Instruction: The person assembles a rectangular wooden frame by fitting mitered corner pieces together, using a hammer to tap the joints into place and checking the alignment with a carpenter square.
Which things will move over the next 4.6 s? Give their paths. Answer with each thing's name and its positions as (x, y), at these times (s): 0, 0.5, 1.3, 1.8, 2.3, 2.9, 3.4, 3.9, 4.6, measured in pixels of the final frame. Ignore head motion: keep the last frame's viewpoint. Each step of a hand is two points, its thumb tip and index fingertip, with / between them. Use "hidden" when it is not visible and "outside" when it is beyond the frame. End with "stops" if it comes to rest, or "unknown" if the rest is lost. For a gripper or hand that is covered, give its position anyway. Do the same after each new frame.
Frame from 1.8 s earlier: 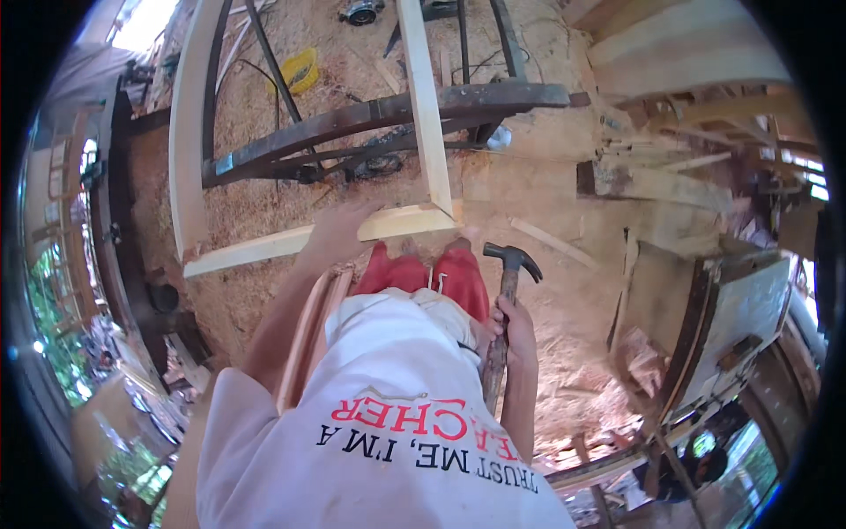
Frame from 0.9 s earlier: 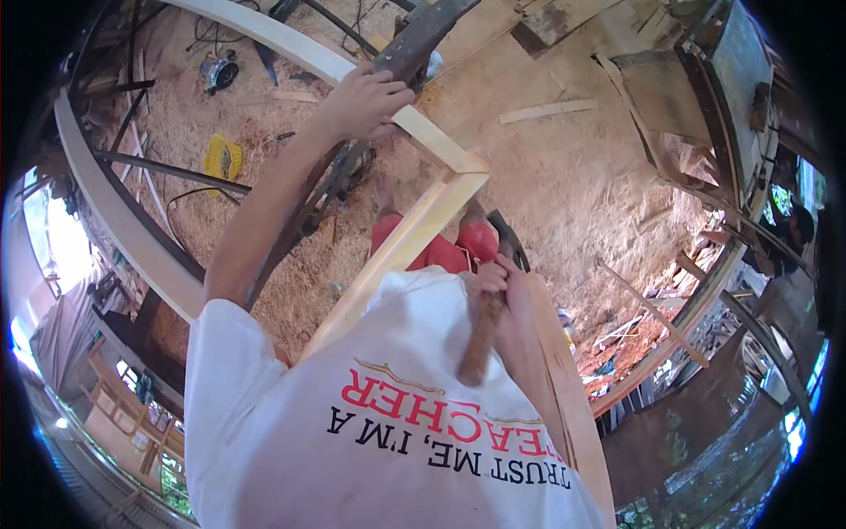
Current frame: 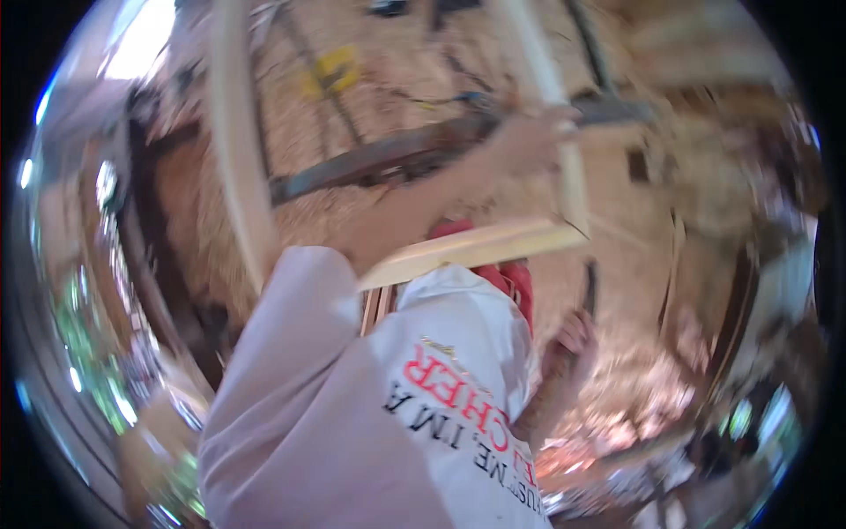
claw hammer with wooden handle: (576, 331) (573, 224) (303, 267) (310, 276) (286, 293) (356, 319) (361, 345) (353, 333) (357, 357)
pale wooden frame with mitered corners: (443, 254) (390, 260) (387, 258) (386, 259) (350, 272) (360, 268) (365, 268) stops
left hand: (555, 166)/(576, 136) (283, 308)/(260, 311) (262, 285)/(273, 263) (257, 285)/(270, 260) (251, 288)/(271, 264) (296, 305)/(260, 270) (294, 301)/(262, 269) (293, 301)/(261, 273) (289, 294)/(263, 270)
right hand: (587, 315)/(586, 328) (562, 238)/(565, 216) (283, 239)/(286, 246) (284, 251)/(287, 254) (291, 302)/(290, 295) (361, 331)/(363, 315) (362, 346)/(366, 334) (349, 334)/(351, 321) (353, 362)/(362, 354)

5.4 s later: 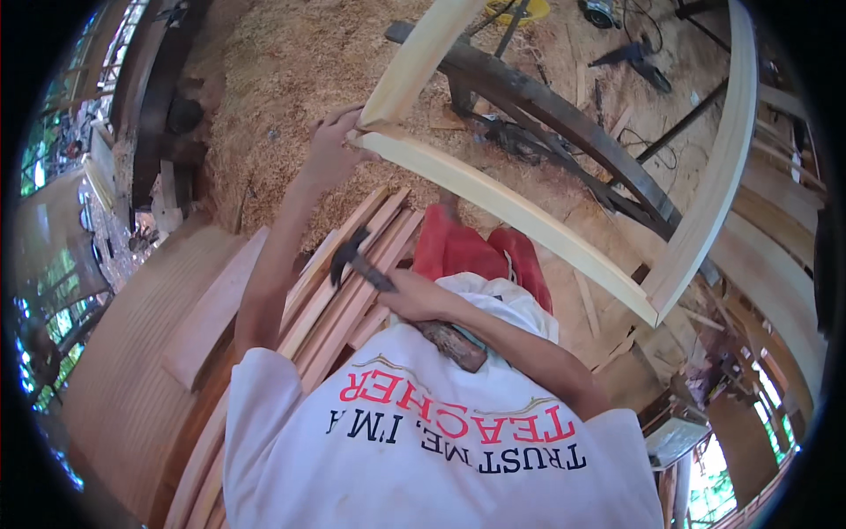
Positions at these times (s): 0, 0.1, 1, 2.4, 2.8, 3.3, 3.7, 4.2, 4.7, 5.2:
claw hammer with wooden handle: (393, 288) (394, 282) (638, 275) (625, 175) (509, 248) (427, 329) (428, 315) (432, 312) (494, 290) (586, 222)
pale wooden frame with mitered corners: (513, 208) (511, 212) (516, 212) (521, 215) (526, 214) (539, 227) (538, 226) (542, 225) (544, 224) (537, 219)
left hand: (376, 158)/(370, 113) (372, 164)/(365, 119) (373, 129)/(373, 119) (420, 180)/(405, 123) (405, 174)/(393, 118) (395, 173)/(391, 111) (395, 171)/(389, 113) (397, 162)/(398, 106) (393, 162)/(391, 111) (387, 114)/(401, 106)
right hand: (381, 291)/(390, 286) (389, 290)/(397, 290) (627, 271)/(628, 254) (620, 169)/(605, 171) (513, 269)/(517, 241) (416, 327)/(430, 332) (416, 310)/(425, 311) (416, 315)/(429, 318) (494, 313)/(495, 315) (588, 193)/(575, 202)

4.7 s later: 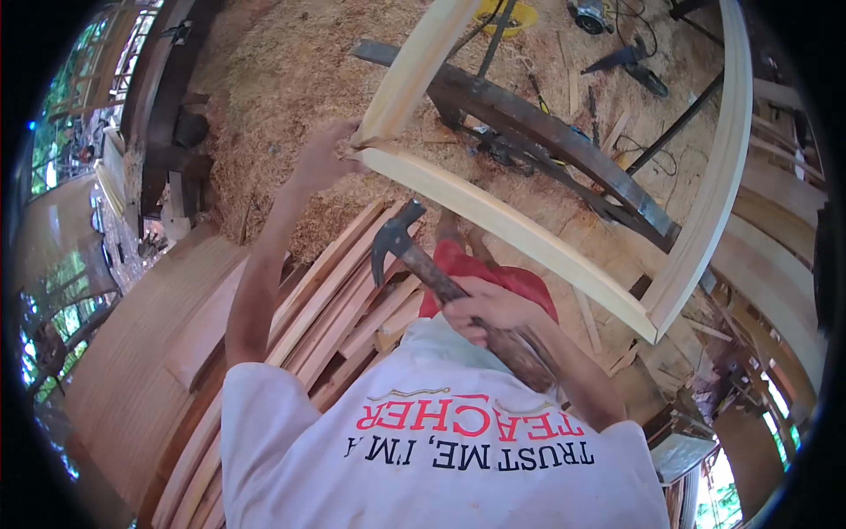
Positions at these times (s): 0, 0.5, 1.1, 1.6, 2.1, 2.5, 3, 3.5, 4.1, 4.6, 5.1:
claw hammer with wooden handle: (449, 291) (547, 222) (471, 170) (526, 169) (408, 305) (401, 314) (401, 306) (411, 274) (420, 257) (434, 273) (420, 260)
pale wooden frame with mitered corners: (516, 227) (508, 222) (508, 220) (491, 213) (512, 220) (509, 222) (511, 223) (507, 220) (511, 217) stops
left hand: (364, 169)/(362, 121) (359, 124)/(374, 116) (362, 125)/(378, 117) (361, 127)/(363, 107) (423, 82)/(405, 40) (409, 80)/(398, 38) (413, 80)/(401, 38) (412, 85)/(398, 40) (406, 79)/(392, 39) (428, 88)/(423, 53) (412, 87)/(415, 58)
right hand: (448, 314)/(451, 316) (548, 190)/(536, 201) (485, 130)/(484, 135) (517, 180)/(521, 171) (400, 308)/(400, 300) (392, 325)/(394, 314) (387, 310)/(389, 301) (399, 284)/(396, 274) (415, 261)/(417, 253) (434, 287)/(436, 267) (425, 269)/(430, 258)

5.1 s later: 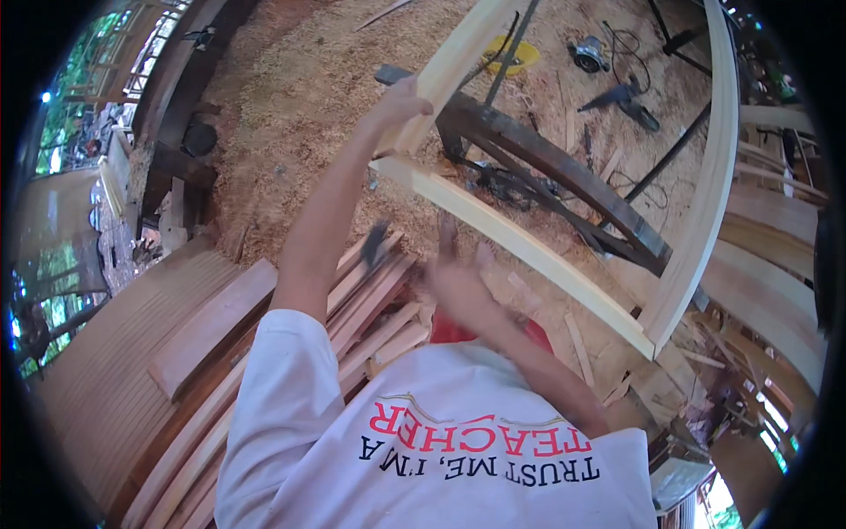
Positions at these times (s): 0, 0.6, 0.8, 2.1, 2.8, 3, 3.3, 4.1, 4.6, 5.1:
claw hammer with wooden handle: (426, 278) (451, 256) (407, 308) (450, 268) (558, 428) (581, 394) (574, 408) (583, 383) (652, 387) (510, 249)
pale wooden frame with mitered corners: (521, 241) (525, 240) (530, 243) (521, 252) (526, 269) (531, 271) (534, 266) (526, 257) (525, 247) (531, 253)
left hand: (428, 111)/(432, 84) (435, 105)/(436, 77) (437, 107)/(440, 81) (424, 116)/(425, 91) (416, 113)/(420, 88) (421, 114)/(427, 89) (416, 114)/(422, 88) (436, 118)/(429, 87) (384, 181)/(381, 167) (446, 119)/(433, 80)
right hand: (430, 287)/(435, 276) (448, 256)/(461, 245) (405, 307)/(408, 294) (442, 276)/(452, 267) (572, 412)/(570, 408) (598, 395)/(594, 395) (594, 405)/(588, 410) (602, 380)/(603, 380) (676, 378)/(668, 378) (500, 259)/(498, 249)

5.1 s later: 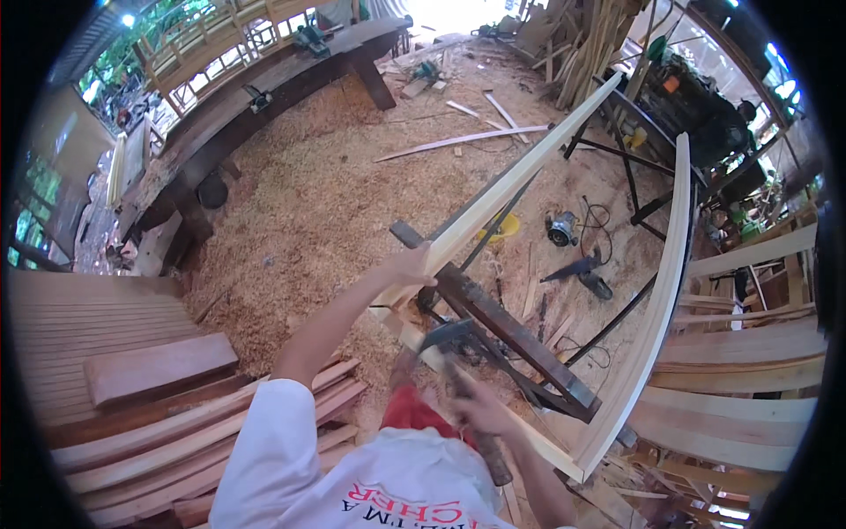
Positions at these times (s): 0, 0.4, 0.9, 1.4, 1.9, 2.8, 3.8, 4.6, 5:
claw hammer with wooden handle: (463, 390) (382, 429) (426, 435) (430, 167) (405, 203) (440, 215) (414, 396) (375, 443) (373, 423)
pale wooden frame with mitered corners: (476, 397) (473, 389) (464, 382) (456, 369) (451, 365) (477, 387) (471, 394) stops
left hand: (432, 278)/(431, 241) (425, 278)/(427, 241) (416, 279)/(417, 255) (397, 303)/(384, 296) (381, 305)/(387, 306) (382, 301)/(387, 305) (431, 272)/(430, 235) stops
right hand: (454, 396)/(453, 389) (368, 431)/(368, 430) (426, 453)/(420, 444) (428, 178)/(438, 173) (398, 219)/(399, 217) (419, 227)/(423, 220) (379, 429)/(381, 424) (367, 444)/(366, 433) (364, 428)/(369, 419)

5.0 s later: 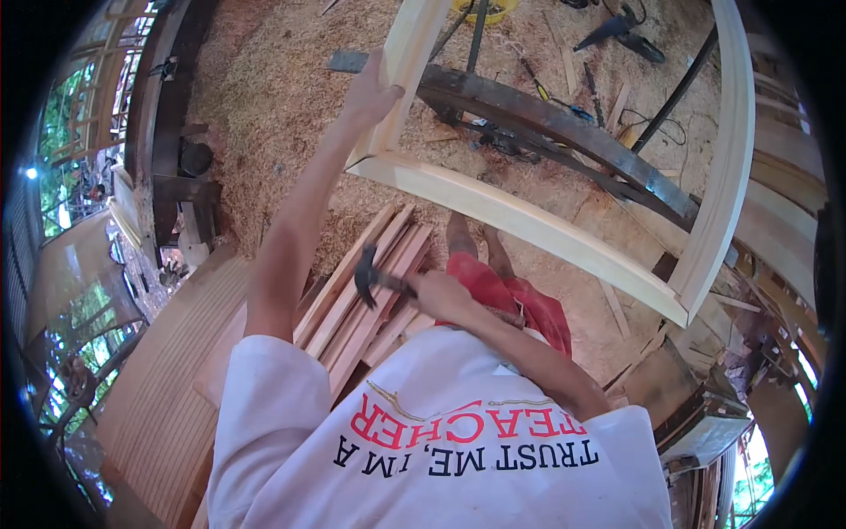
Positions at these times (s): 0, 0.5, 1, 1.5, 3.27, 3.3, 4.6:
claw hammer with wooden handle: (423, 294) (449, 291) (511, 209) (460, 193) (428, 275) (427, 287) (449, 256)
pale wooden frame with mitered corners: (526, 220) (525, 219) (509, 216) (519, 227) (525, 212) (524, 211) (526, 222)
left hand: (400, 88)/(380, 48) (402, 89)/(379, 55) (386, 123)/(404, 128) (388, 127)/(407, 141) (399, 102)/(385, 51) (399, 103)/(385, 53) (404, 110)/(392, 54)
right hand: (414, 304)/(418, 289) (445, 305)/(445, 292) (525, 161)/(520, 166) (480, 154)/(471, 157) (418, 280)/(423, 265) (412, 295)/(417, 279) (434, 256)/(445, 244)

